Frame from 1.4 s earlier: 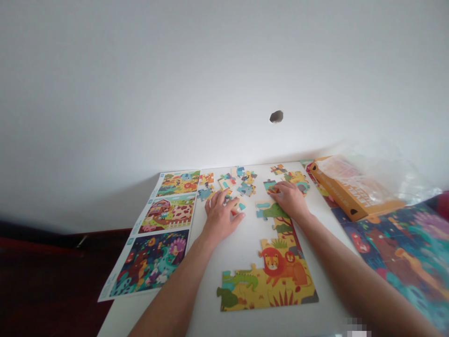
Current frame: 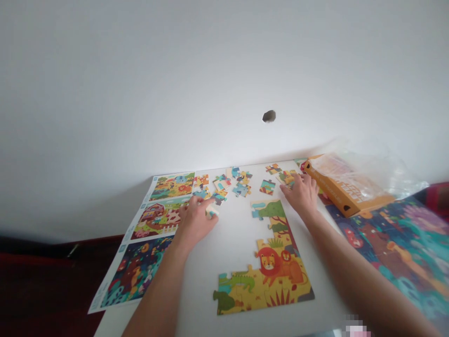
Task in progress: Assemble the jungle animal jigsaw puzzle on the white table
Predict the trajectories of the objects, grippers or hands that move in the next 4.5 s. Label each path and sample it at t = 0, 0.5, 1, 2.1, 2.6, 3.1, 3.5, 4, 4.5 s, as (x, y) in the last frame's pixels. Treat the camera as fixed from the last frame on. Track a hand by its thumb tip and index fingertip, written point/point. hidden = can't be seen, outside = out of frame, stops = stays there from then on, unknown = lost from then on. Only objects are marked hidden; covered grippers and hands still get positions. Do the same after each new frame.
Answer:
yellow and teal puzzle piece with gray patch: (295, 184) (288, 184) (260, 195) (230, 209) (233, 211) (233, 211) (234, 211) (234, 209) (234, 205)
yellow and brown patterned puzzle piece: hidden hidden (295, 187) (291, 186) (262, 197) (297, 189) hidden hidden hidden
green foliage puzzle piece: hidden hidden hidden hidden hidden (283, 176) (283, 177) (288, 183) (290, 183)
left hand: (212, 213)/(215, 201) (218, 215)/(219, 207) (230, 207)/(229, 204) (222, 207)/(224, 200) (225, 208)/(226, 203) (225, 208)/(227, 203) (232, 212)/(229, 203) (233, 214)/(231, 201) (231, 213)/(232, 200)
right hand: (283, 186)/(292, 176) (282, 187)/(290, 173) (254, 207)/(261, 183) (284, 189)/(298, 176) (258, 208)/(263, 182) (293, 191)/(303, 184) (282, 188)/(282, 183) (286, 188)/(289, 177) (286, 187)/(292, 173)

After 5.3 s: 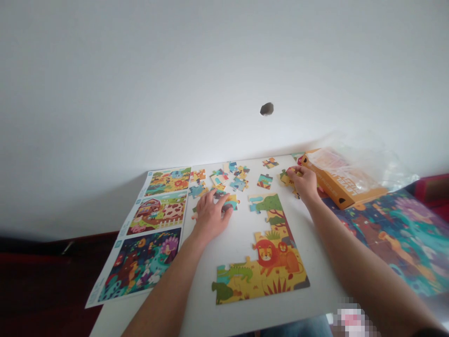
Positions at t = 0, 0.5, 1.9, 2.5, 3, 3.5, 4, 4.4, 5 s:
green foliage puzzle piece: (286, 178) (243, 201) (255, 221) (258, 220) (256, 221) (252, 220) (252, 219) (251, 218) (242, 217)
yellow puzzle piece with leaves: (294, 174) (262, 196) (287, 183) stops
left hand: (229, 207)/(229, 195) (241, 204)/(238, 215) (253, 227)/(258, 216) (254, 227)/(260, 214) (249, 230)/(255, 217) (246, 227)/(256, 210) (246, 226)/(257, 210) (247, 226)/(253, 206) (239, 224)/(245, 206)
right hand: (287, 170)/(289, 171) (265, 184)/(268, 186) (264, 195)/(263, 188) (263, 195)/(262, 188) (264, 194)/(263, 188) (266, 193)/(264, 193) (262, 208)/(259, 209) (260, 207)/(257, 207) (260, 210)/(254, 204)

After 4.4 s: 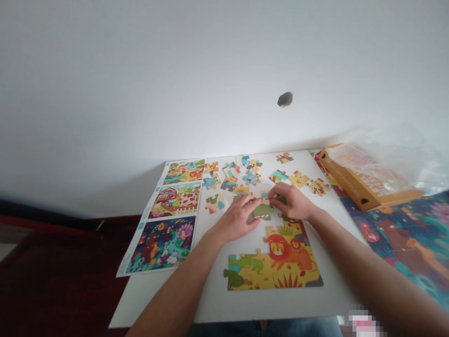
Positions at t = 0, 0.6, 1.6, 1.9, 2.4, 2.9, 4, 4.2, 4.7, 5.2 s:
green foliage puzzle piece: (262, 212) (253, 210) (235, 209) (235, 208) (233, 204) hidden hidden (218, 205) stops
blue elephant face puzzle piece: (251, 178) (251, 178) (251, 178) (251, 178) (251, 178) (251, 178) (250, 186) (251, 195) (257, 203) (259, 213)
left hand: (258, 219)/(265, 200) (250, 217)/(256, 200) (233, 198)/(236, 196) (233, 199)/(238, 194) (240, 203)/(238, 193) (233, 200)/(238, 193) (245, 199)/(251, 192) (248, 203)/(252, 199) (252, 211)/(258, 206) (255, 221)/(262, 212)
right hand: (272, 201)/(269, 201) (272, 205)/(265, 198) (273, 199)/(269, 195) (273, 198)/(270, 195) (277, 192)/(275, 192) (282, 186)/(278, 184) (270, 200)/(266, 178) (277, 195)/(267, 183) stops

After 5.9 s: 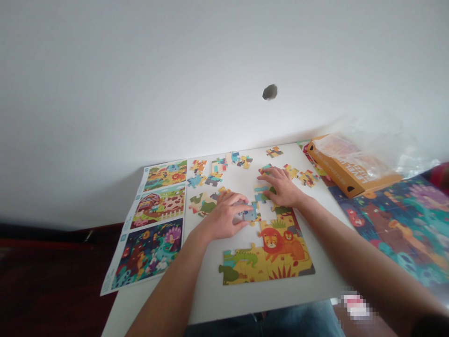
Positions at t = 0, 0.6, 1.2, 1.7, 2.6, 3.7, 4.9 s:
left hand: (247, 222)/(253, 212) (251, 220)/(258, 210) (250, 220)/(256, 211) (247, 219)/(253, 211) (255, 229)/(260, 213) (226, 203)/(235, 194) (224, 202)/(228, 190)

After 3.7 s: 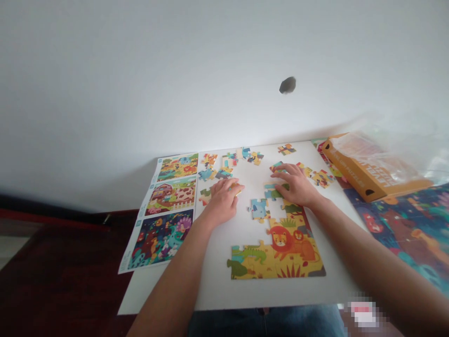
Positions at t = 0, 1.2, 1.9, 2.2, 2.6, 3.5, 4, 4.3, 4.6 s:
yellow and teal puzzle piece with gray patch: (236, 188) (234, 189) (233, 187) (234, 185) (232, 185) (230, 183) stops
blue and cream puzzle piece: (246, 154) (246, 154) (246, 154) (246, 154) (244, 154) (251, 184) (257, 190) stops
left hand: (234, 198)/(244, 189) (233, 197)/(236, 185) (222, 193)/(235, 183) (225, 192)/(235, 182) (224, 192)/(234, 182) (244, 186)/(244, 175) (250, 190)/(254, 181) (252, 196)/(260, 192) (249, 195)/(259, 192)
right hand: (277, 185)/(271, 178) (277, 185)/(271, 178) (281, 174)/(278, 172) (249, 159)/(250, 150) (245, 162)/(246, 153) (262, 176)/(264, 184) (275, 172)/(274, 179) stops

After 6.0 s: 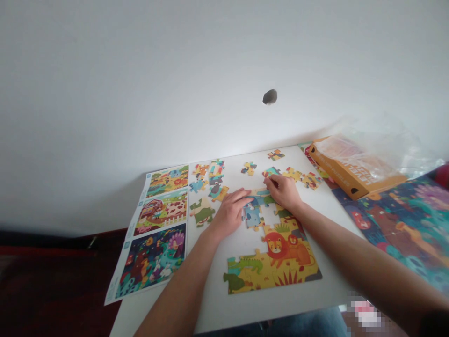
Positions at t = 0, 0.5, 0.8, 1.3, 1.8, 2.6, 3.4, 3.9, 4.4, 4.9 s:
left hand: (241, 205)/(256, 199) (240, 205)/(254, 198) (242, 203)/(251, 198) (238, 205)/(249, 200) (229, 202)/(236, 196) (254, 228)/(254, 211) (252, 226)/(254, 212) (256, 226)/(259, 212) (257, 226)/(259, 212) (252, 225)/(255, 211)
right hand: (267, 180)/(266, 187) (260, 194)/(257, 189) (259, 195)/(257, 191) (263, 197)/(257, 193) (264, 197)/(259, 195) (263, 191)/(262, 193) (264, 193)/(261, 193) stops

